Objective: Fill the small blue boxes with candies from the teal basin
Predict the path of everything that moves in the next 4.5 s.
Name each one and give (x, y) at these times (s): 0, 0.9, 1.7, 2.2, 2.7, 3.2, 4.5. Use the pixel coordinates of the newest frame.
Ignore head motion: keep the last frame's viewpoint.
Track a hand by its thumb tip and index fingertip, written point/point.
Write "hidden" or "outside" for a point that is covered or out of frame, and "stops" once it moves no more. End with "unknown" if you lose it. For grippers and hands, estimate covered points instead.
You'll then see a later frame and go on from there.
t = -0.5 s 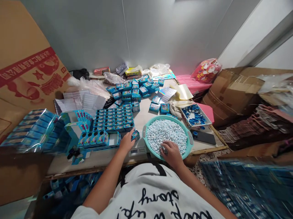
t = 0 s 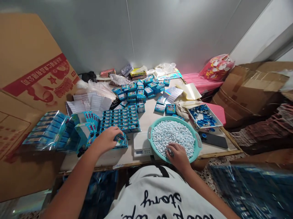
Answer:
small blue candy box: (141, 107) (141, 107) (143, 103) (139, 132) (140, 139) (140, 139) (163, 118)
left hand: (114, 140)/(123, 136) (118, 146)/(119, 143) (143, 106)/(144, 103) (141, 133)/(138, 127) (136, 135)/(133, 129) (134, 140)/(132, 134) (169, 128)/(176, 127)
right hand: (168, 151)/(167, 147) (168, 150)/(166, 147) (170, 148)/(167, 144) (169, 149)/(167, 146) (168, 150)/(166, 147) (168, 151)/(167, 148) (174, 126)/(173, 126)

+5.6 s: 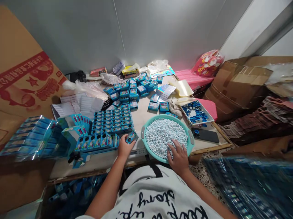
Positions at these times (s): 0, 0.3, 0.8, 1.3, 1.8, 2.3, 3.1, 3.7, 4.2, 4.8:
small blue candy box: (131, 137) (132, 139) (132, 139) (132, 139) (143, 130) (140, 129) (140, 130) (133, 140) stops
left hand: (135, 141)/(129, 135) (130, 138)/(124, 132) (123, 137)/(119, 133) (135, 143)/(130, 134) (145, 137)/(152, 133) (142, 136)/(147, 129) (141, 137)/(147, 131) (133, 144)/(131, 136) (131, 142)/(127, 131) (130, 143)/(128, 133)

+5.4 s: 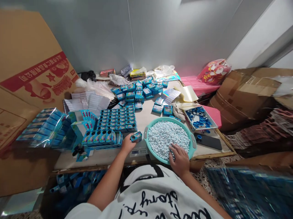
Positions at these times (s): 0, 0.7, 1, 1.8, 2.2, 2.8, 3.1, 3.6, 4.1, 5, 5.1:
small blue candy box: (136, 137) (142, 129) (142, 128) (145, 129) (137, 133) (134, 135) (134, 135) (134, 135) (134, 135) (143, 127) (144, 125)
left hand: (138, 140)/(136, 134) (143, 134)/(148, 129) (143, 133)/(148, 128) (146, 135)/(152, 130) (137, 136)/(136, 130) (131, 132)/(128, 127) (127, 130)/(127, 127) (128, 130)/(129, 128) (135, 138)/(132, 130) (147, 134)/(153, 130) (149, 133)/(155, 130)

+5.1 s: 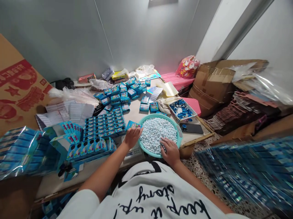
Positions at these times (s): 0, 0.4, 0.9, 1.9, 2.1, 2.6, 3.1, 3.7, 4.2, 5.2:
small blue candy box: (133, 126) (133, 124) (127, 134) (126, 142) stops
left hand: (139, 133)/(144, 129) (139, 131)/(144, 128) (129, 136)/(127, 129) (122, 140)/(119, 136) (122, 141)/(120, 137) (99, 145)/(100, 140) (90, 157)/(90, 153) (107, 172)/(110, 167) (107, 185)/(111, 179) (111, 185)/(115, 180)
right hand: (162, 146)/(159, 141) (162, 147)/(159, 141) (163, 147)/(159, 141) (162, 147)/(159, 142) (162, 147)/(159, 142) (160, 142)/(157, 137) (148, 142)/(145, 138) (149, 140)/(150, 143) (133, 140)/(133, 141) (144, 139)/(141, 139)

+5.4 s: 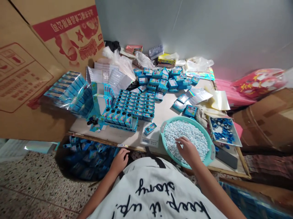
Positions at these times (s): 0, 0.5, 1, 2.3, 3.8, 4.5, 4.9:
small blue candy box: (150, 128) (150, 128) (150, 128) (158, 123) (152, 127) stops
left hand: (127, 155)/(131, 153) (126, 157)/(130, 155) (141, 142)/(140, 133) (156, 127)/(164, 123) (156, 137)/(158, 133) (177, 138)/(181, 134) (145, 123)/(144, 119)
right hand: (177, 142)/(173, 141) (168, 134)/(165, 134) (161, 134)/(159, 134) (164, 129)/(165, 127) (188, 161)/(185, 156) (186, 161)/(183, 157) (185, 162)/(183, 156)

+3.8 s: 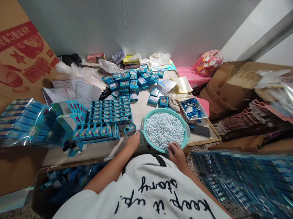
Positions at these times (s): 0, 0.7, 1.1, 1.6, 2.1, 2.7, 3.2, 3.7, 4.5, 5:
left hand: (139, 137)/(140, 132) (153, 131)/(156, 127) (119, 129)/(119, 125) (142, 134)/(143, 131) (157, 140)/(156, 141) (147, 131)/(148, 129) (127, 130)/(129, 128) (152, 136)/(155, 133) (153, 133)/(155, 136) (156, 134)/(155, 137)
right hand: (169, 148)/(166, 145) (168, 149)/(165, 146) (168, 150)/(165, 146) (168, 150)/(165, 146) (169, 150)/(166, 146) (169, 150)/(166, 146) (169, 150)/(166, 146) (169, 150)/(166, 146) (168, 149)/(166, 146) (167, 145)/(165, 138)

